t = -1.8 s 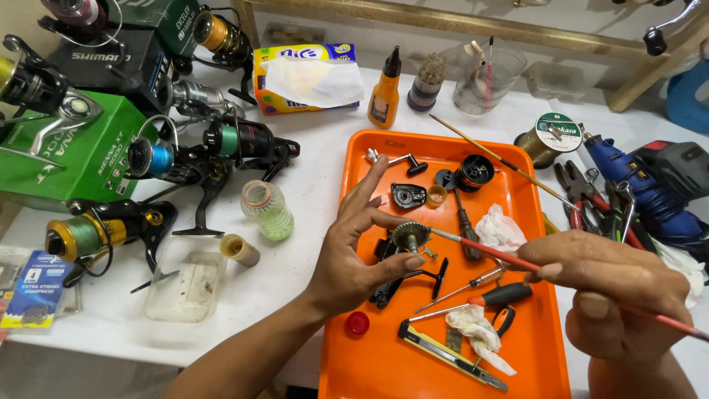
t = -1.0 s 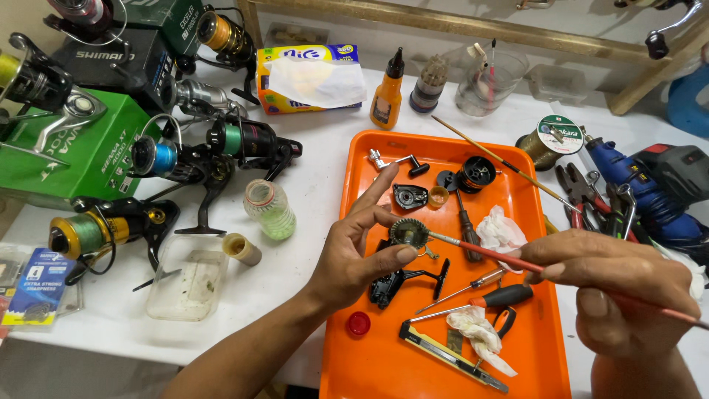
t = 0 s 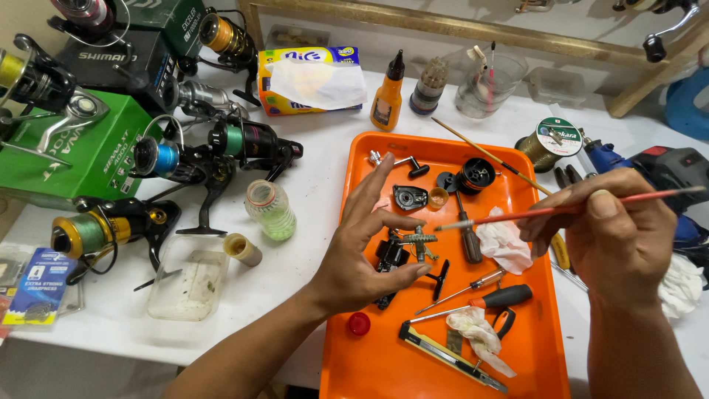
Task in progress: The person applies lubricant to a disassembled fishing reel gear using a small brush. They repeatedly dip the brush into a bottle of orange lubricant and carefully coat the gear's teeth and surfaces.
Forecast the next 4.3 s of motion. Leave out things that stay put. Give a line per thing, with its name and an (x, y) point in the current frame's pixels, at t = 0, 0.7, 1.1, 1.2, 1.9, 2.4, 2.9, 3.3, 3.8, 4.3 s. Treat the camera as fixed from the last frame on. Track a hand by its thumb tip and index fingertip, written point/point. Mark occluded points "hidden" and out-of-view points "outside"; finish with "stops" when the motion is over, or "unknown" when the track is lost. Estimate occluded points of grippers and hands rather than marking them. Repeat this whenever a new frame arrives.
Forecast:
metal reel drive gear: (419, 239) (424, 253) stops
red-handled small brush: (571, 208) (571, 250) (573, 267) (574, 257) (562, 318) (562, 308) (568, 297) (566, 304) (569, 297) (572, 289)
left hand: (423, 265)/(420, 231) (429, 252)/(419, 238) (428, 251)/(417, 237) (426, 251)/(417, 239) (417, 250)/(413, 242) (420, 249)/(413, 240) (420, 247)/(413, 242) (421, 248)/(417, 248) (423, 253)/(415, 245) (430, 253)/(412, 243)
right hand: (597, 200)/(576, 203) (589, 243)/(564, 239) (596, 256)/(568, 254) (598, 248)/(571, 247) (589, 319)/(554, 300) (582, 311)/(550, 294) (588, 299)/(554, 285) (573, 299)/(540, 288) (583, 299)/(554, 284) (580, 286)/(552, 277)

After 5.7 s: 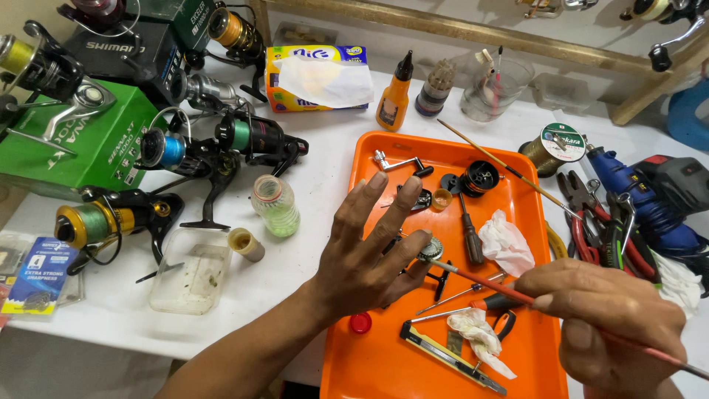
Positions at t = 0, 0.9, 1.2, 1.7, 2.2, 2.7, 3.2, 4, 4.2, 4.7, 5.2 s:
metal reel drive gear: (431, 249) (430, 249) (431, 249) (430, 248) (428, 248) (422, 240) (406, 207) (407, 208) (408, 208) (412, 211) (416, 218)
red-handled small brush: (567, 316) (564, 317) (545, 331) (545, 336) (545, 335) (581, 282) (512, 183) (493, 188) (495, 195) (499, 201) (509, 214)
small amber grease cup: (441, 199) (441, 199) (441, 199) (441, 199) (441, 199) (441, 199) (441, 199) (444, 204) (445, 211) (459, 218) (462, 225)
left hand: (430, 249)/(416, 240) (430, 247)/(416, 238) (421, 245)/(418, 238) (425, 244)/(419, 237) (425, 244)/(415, 240) (433, 250)/(414, 230) (415, 232)/(401, 197) (418, 232)/(404, 197) (419, 232)/(406, 198) (422, 235)/(412, 201) (427, 243)/(419, 206)
right hand: (573, 309)/(542, 298) (571, 312)/(545, 299) (550, 338)/(524, 313) (549, 339)/(523, 313) (550, 342)/(526, 317) (595, 271)/(572, 264) (514, 176)/(502, 189) (486, 186)/(491, 185) (490, 193)/(488, 190) (494, 204)/(495, 199) (502, 217)/(509, 212)

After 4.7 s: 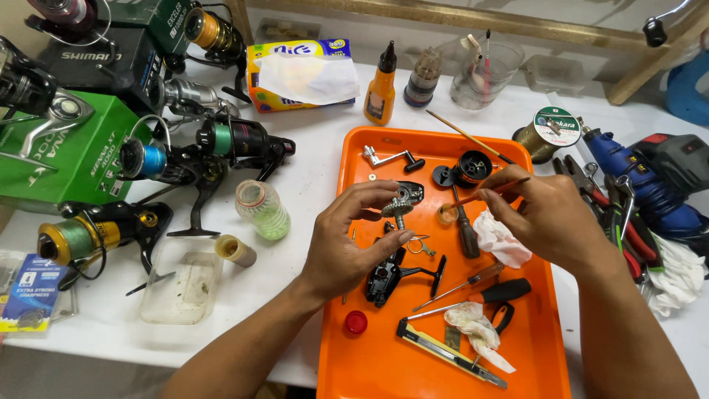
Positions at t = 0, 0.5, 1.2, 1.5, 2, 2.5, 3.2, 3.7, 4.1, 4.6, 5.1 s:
metal reel drive gear: (398, 209) (403, 217) (412, 223) (418, 238) (418, 245) (422, 257) (425, 258) (428, 261) (427, 258) (421, 256) (418, 254)
red-handled small brush: (491, 193) (502, 206) (580, 226) (576, 245) (574, 265) (576, 258) (576, 282) (579, 309) (572, 306) (567, 285) (567, 284)
left hand: (409, 234)/(398, 199) (415, 242)/(406, 204) (420, 249)/(411, 207) (425, 252)/(418, 226) (426, 257)/(416, 231) (424, 263)/(418, 243) (418, 256)/(420, 248) (421, 254)/(422, 253) (423, 257)/(416, 246) (425, 257)/(410, 246) (425, 258)/(409, 245)
right hand: (486, 196)/(486, 191) (494, 209)/(502, 203) (588, 225)/(582, 218) (586, 244)/(581, 235) (592, 263)/(583, 254) (601, 258)/(593, 250) (599, 287)/(582, 278) (600, 320)/(578, 307) (590, 314)/(570, 303) (582, 286)/(560, 282) (600, 291)/(576, 285)

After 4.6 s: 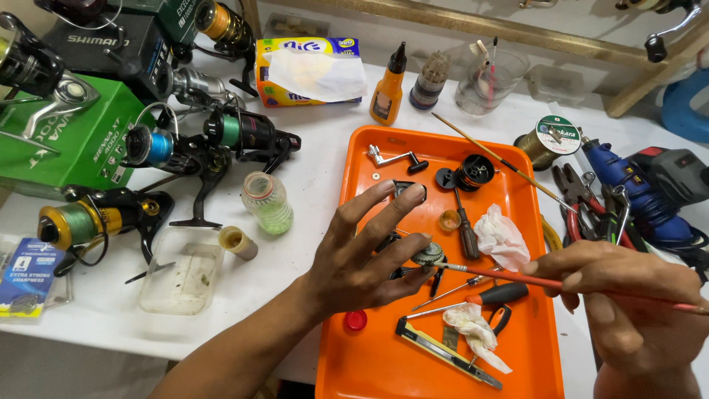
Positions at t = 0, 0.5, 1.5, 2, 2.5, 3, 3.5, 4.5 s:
metal reel drive gear: (429, 254) (425, 252) (424, 246) (425, 257) (425, 261) (421, 252) (418, 246) (425, 237)
red-handled small brush: (571, 287) (571, 285) (575, 295) (557, 234) (541, 225) (537, 225) (534, 223) (501, 206)
left hand: (432, 256)/(418, 244) (432, 256)/(417, 242) (430, 249)/(417, 236) (429, 258)/(421, 242) (430, 262)/(424, 246) (430, 274)/(420, 236) (426, 272)/(416, 230) (430, 244)/(421, 223)
right hand: (586, 288)/(564, 284) (604, 293)/(580, 287) (584, 292)/(563, 288) (590, 225)/(572, 224) (580, 216)/(563, 211) (577, 223)/(563, 221) (581, 232)/(569, 227) (497, 207)/(500, 203)

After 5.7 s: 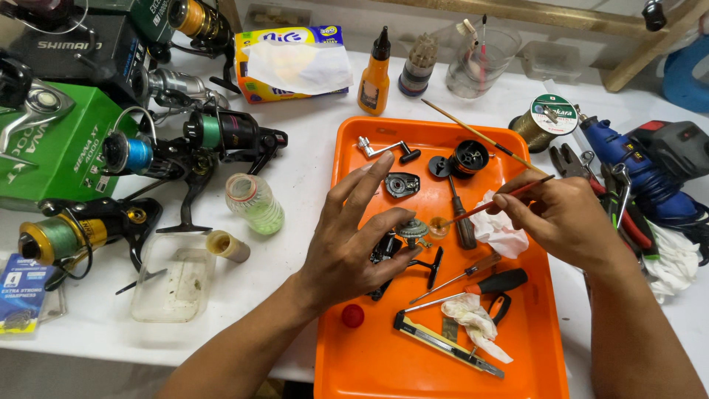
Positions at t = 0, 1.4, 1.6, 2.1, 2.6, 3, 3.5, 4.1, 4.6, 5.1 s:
metal reel drive gear: (412, 229) (419, 240) stops
red-handled small brush: (496, 202) (561, 232) (562, 236) (564, 251) (568, 239) (567, 241) (559, 263) (560, 265) (566, 246) (563, 252)
left hand: (421, 237)/(407, 216) (421, 240)/(412, 229) (420, 241)/(412, 230) (425, 244)/(411, 230) (424, 246)/(410, 230) (426, 251)/(410, 230) (425, 243)/(409, 230) (423, 242)/(407, 229) (419, 244)/(405, 232) (414, 240)/(403, 237)
right hand: (500, 200)/(503, 208) (589, 235)/(577, 221) (585, 239)/(571, 226) (586, 250)/(572, 242) (595, 244)/(581, 233) (589, 243)/(574, 232) (586, 262)/(566, 259) (581, 268)/(560, 258) (585, 252)/(577, 234) (590, 256)/(578, 243)

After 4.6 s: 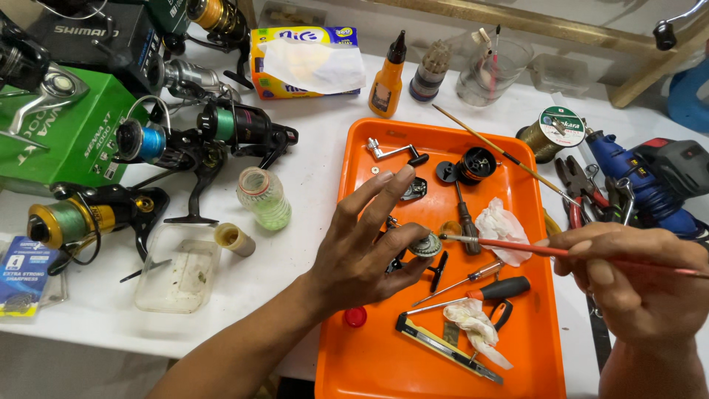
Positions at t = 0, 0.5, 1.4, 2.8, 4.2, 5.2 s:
metal reel drive gear: (427, 245) (428, 246) (423, 243) (422, 234) (415, 225) (413, 218)
red-handled small brush: (574, 255) (571, 261) (570, 244) (558, 206) (570, 215) (500, 216)
left hand: (430, 246)/(417, 233) (426, 241)/(414, 238) (431, 269)/(422, 234) (422, 252)/(425, 227) (412, 239)/(418, 218) (411, 234)/(413, 213)
right hand: (594, 262)/(585, 243) (599, 265)/(587, 252) (591, 249)/(586, 236) (593, 191)/(583, 203) (607, 212)/(595, 212) (496, 220)/(496, 219)

